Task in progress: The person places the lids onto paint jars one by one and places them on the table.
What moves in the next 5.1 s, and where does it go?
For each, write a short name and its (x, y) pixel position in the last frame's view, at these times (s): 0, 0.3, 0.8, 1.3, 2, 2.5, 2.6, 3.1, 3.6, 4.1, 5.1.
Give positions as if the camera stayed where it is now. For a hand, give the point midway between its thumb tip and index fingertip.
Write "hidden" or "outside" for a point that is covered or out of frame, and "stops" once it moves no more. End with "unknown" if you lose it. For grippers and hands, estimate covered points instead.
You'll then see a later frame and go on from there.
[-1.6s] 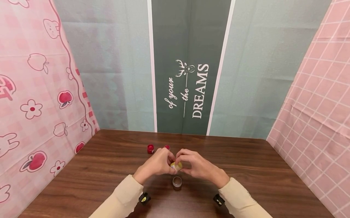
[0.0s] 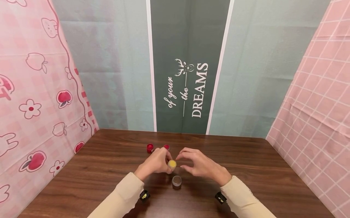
yellow paint jar: (172, 165) (170, 168) (169, 170) stops
red paint jar: (150, 148) (150, 148) (150, 148) (150, 148) (150, 148) (150, 148) (150, 148) (149, 150) (151, 150) (156, 149) (169, 158)
clear lid with red paint: (166, 147) (166, 147) (166, 147) (166, 147) (166, 147) (166, 147) (166, 147) (166, 147) (169, 150) (176, 151) (178, 151)
left hand: (174, 169) (173, 173) (171, 175) (170, 174) (152, 147) (152, 152) (152, 152) (151, 154) (153, 154) (160, 153) (173, 162)
right hand: (182, 166) (183, 167) (187, 170) (193, 174) (192, 172) (188, 168) (186, 166) (172, 152) (171, 155) (177, 157) (179, 156)

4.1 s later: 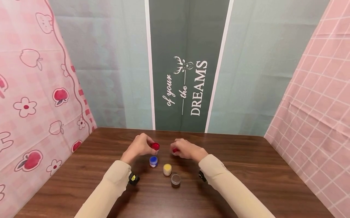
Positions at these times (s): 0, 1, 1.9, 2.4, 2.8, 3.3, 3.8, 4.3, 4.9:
red paint jar: (155, 148) (168, 157) (172, 162) stops
clear lid with red paint: (176, 150) (177, 150) (177, 159) stops
left hand: (158, 152) (172, 161) (177, 168) stops
right hand: (176, 155) (178, 155) (178, 165) (178, 166) (179, 166) (178, 165) (180, 166) (179, 168) (177, 165)

